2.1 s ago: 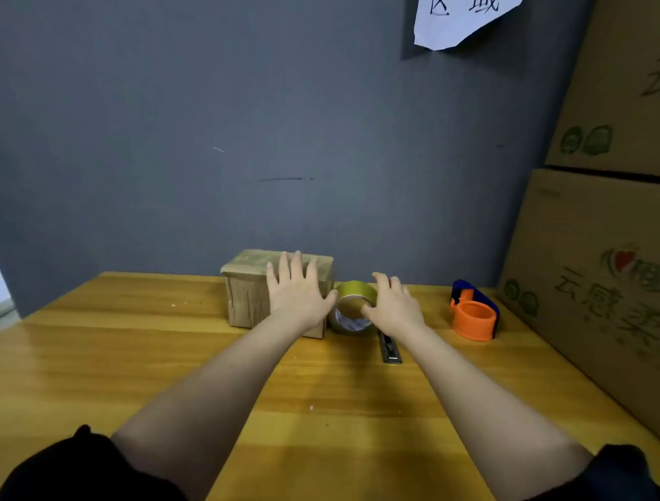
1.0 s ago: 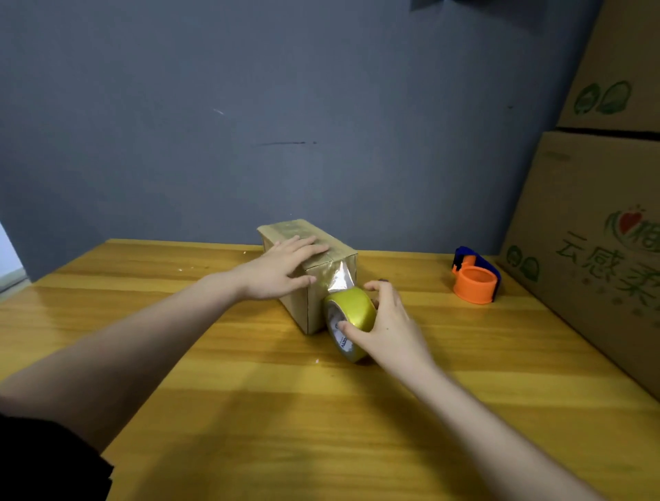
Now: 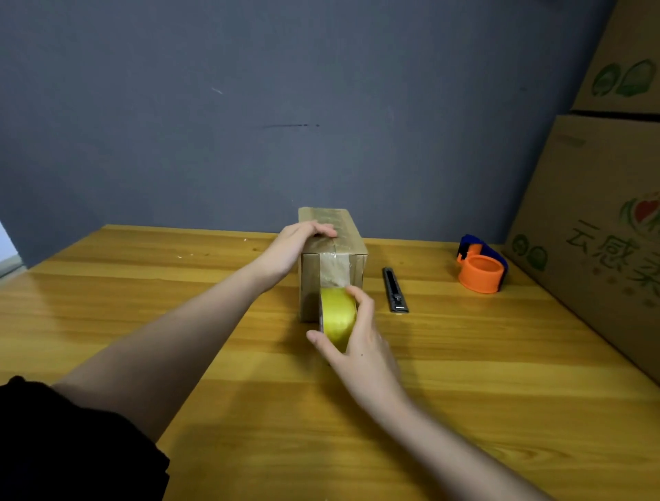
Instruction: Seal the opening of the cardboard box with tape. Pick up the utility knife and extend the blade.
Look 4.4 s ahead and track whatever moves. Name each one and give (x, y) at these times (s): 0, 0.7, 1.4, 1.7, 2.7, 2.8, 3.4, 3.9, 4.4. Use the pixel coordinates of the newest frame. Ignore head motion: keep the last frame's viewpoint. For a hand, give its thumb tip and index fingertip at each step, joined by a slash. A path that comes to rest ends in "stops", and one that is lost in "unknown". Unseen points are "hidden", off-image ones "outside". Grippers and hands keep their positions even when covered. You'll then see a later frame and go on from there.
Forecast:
yellowish tape roll: (338, 320) (354, 315) stops
black utility knife: (394, 289) (394, 289) (421, 314) (423, 296) (429, 304) (427, 305) (433, 307) (438, 317) (438, 297)
left hand: (317, 226)/(341, 236) (438, 246)/(449, 248) (412, 285)/(416, 296) (403, 299)/(416, 300) (402, 292)/(415, 284) (402, 292)/(415, 282) (410, 298)/(428, 293) (412, 299)/(431, 295) (429, 324)/(429, 283)
right hand: (308, 329)/(345, 281) (433, 288)/(416, 289) (406, 305)/(408, 311) (410, 309)/(409, 301) (428, 312)/(425, 327) (429, 311)/(434, 333) (429, 311)/(433, 330) (428, 311)/(419, 321) (430, 293)/(416, 300)

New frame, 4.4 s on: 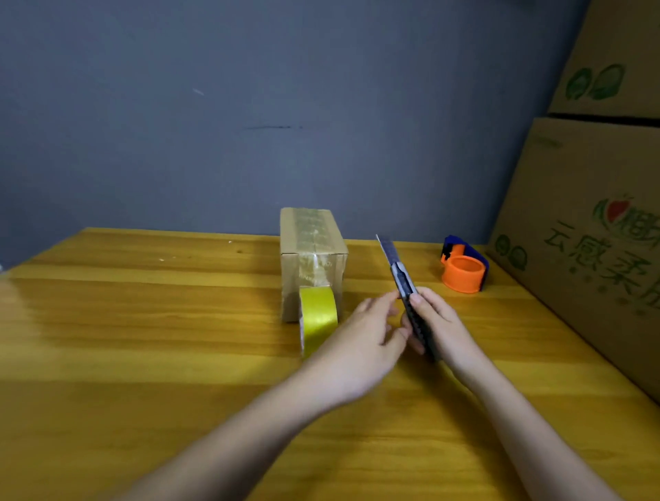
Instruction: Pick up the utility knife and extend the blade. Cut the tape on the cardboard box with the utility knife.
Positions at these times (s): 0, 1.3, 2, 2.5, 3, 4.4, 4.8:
yellowish tape roll: (318, 318) (315, 324) (315, 324) (314, 326) (314, 325) (399, 326) (415, 318)
black utility knife: (408, 296) (361, 287) (351, 285) (349, 288) (356, 287) (459, 324) (471, 334)
left hand: (404, 323)/(404, 283) (323, 299)/(295, 239) (324, 301)/(297, 239) (323, 303)/(296, 240) (323, 303)/(296, 240) (418, 348)/(437, 311) (445, 349)/(444, 320)
right hand: (408, 293)/(394, 300) (367, 294)/(356, 293) (362, 296)/(355, 278) (358, 294)/(353, 278) (366, 295)/(362, 277) (460, 322)/(458, 318) (477, 330)/(479, 330)

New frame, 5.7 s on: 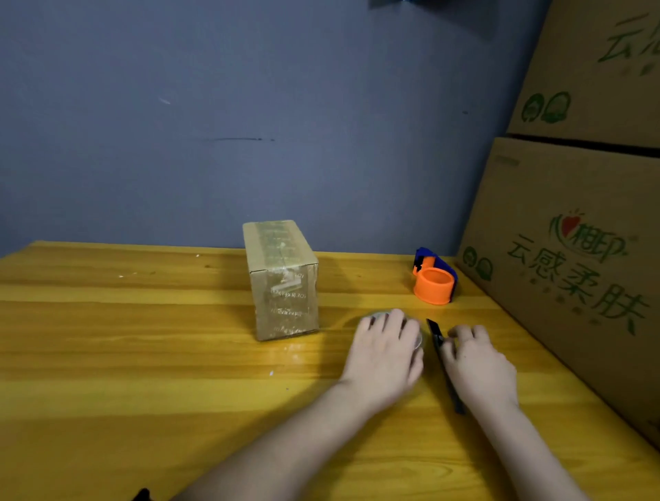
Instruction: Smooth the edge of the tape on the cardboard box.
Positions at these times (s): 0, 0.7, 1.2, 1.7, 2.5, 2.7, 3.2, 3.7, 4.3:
small cardboard box: (282, 278) (279, 277) (281, 277) (282, 285) (285, 301) stops
left hand: (419, 349)/(411, 334) (261, 253)/(266, 238) (271, 255)/(279, 246) (268, 258)/(280, 253) (287, 298)/(285, 268) (287, 300)/(285, 267) (288, 313)/(284, 266) (288, 332)/(281, 264) (293, 310)/(280, 268)
right hand: (446, 335)/(451, 333) (294, 269)/(284, 299) (292, 285)/(289, 297) (294, 294)/(280, 308) (295, 319)/(287, 333) (296, 317)/(289, 329) (293, 322)/(296, 339) (292, 289)/(309, 256) (289, 299)/(299, 270)

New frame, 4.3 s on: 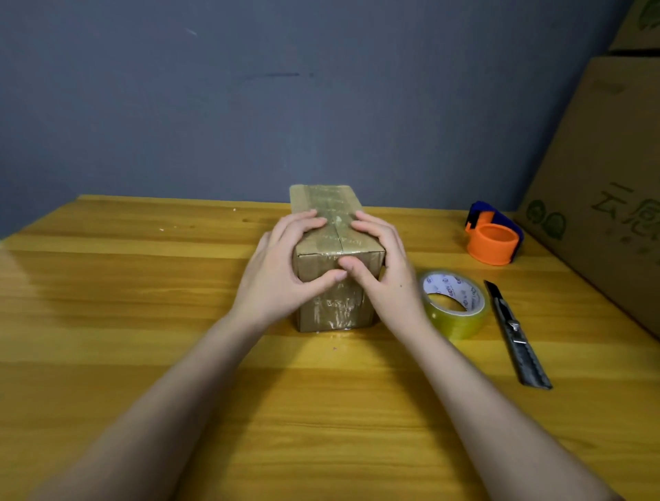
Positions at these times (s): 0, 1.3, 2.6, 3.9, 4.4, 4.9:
left hand: (345, 268)/(328, 221) (333, 259)/(322, 218) (330, 265)/(323, 216) (349, 281)/(324, 217) (350, 256)/(320, 217) (355, 290)/(321, 216)
right hand: (341, 255)/(350, 223) (349, 257)/(357, 227) (336, 265)/(358, 226) (347, 279)/(357, 226) (365, 251)/(357, 228) (355, 277)/(357, 226)

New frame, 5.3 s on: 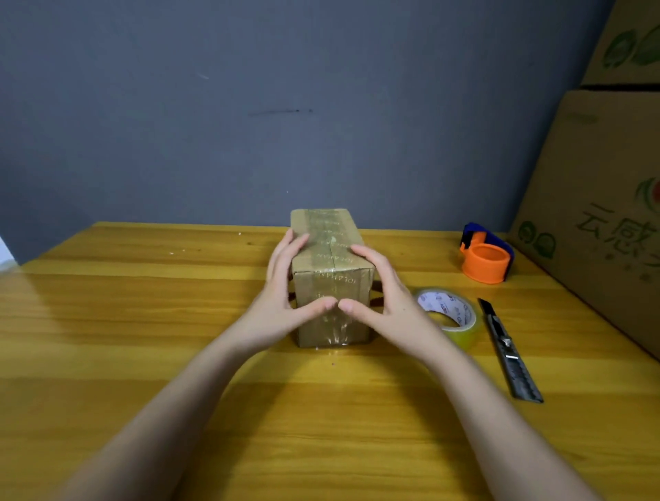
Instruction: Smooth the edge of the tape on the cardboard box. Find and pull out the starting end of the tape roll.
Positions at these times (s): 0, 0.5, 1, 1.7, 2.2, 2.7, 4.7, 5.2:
small cardboard box: (330, 276) (323, 263) (319, 258) stops
yellowish tape roll: (447, 318) (447, 318) (447, 318) (447, 318) (444, 315) (434, 299) (412, 297) (411, 297)
left hand: (337, 300)/(312, 231) (301, 237)/(299, 223) (299, 235)/(296, 225) (295, 224)/(276, 214) (441, 350)/(431, 312) (443, 321)/(434, 310) unknown
right hand: (336, 304)/(350, 244) (333, 262)/(349, 229) (330, 258)/(346, 225) (336, 257)/(365, 226) (453, 258)/(438, 266) (443, 263)/(437, 244) (409, 293)/(427, 255) (408, 294)/(427, 256)

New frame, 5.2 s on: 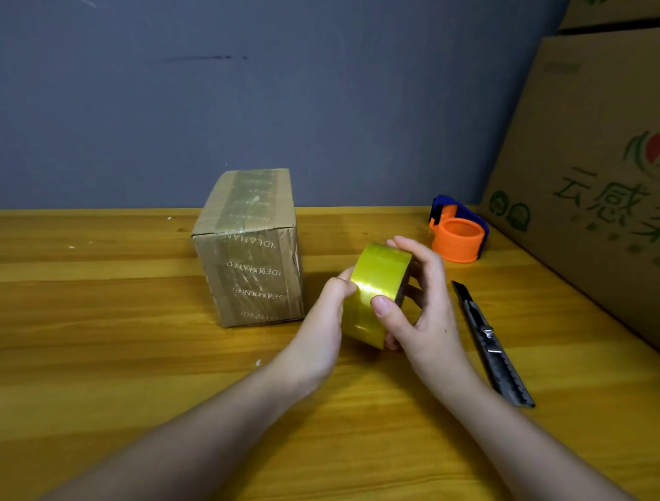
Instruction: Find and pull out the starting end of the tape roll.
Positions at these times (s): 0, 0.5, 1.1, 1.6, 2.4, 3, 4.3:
left hand: (359, 278)/(394, 271) (358, 284)/(399, 266) (358, 287)/(396, 267) (371, 296)/(400, 262) (384, 318)/(371, 260) (386, 315)/(370, 262) (391, 321)/(374, 258)
right hand: (371, 291)/(394, 237) (374, 290)/(396, 237) (377, 288)/(398, 235) (378, 291)/(396, 238) (371, 285)/(367, 264) (370, 287)/(369, 253) (374, 284)/(369, 271)

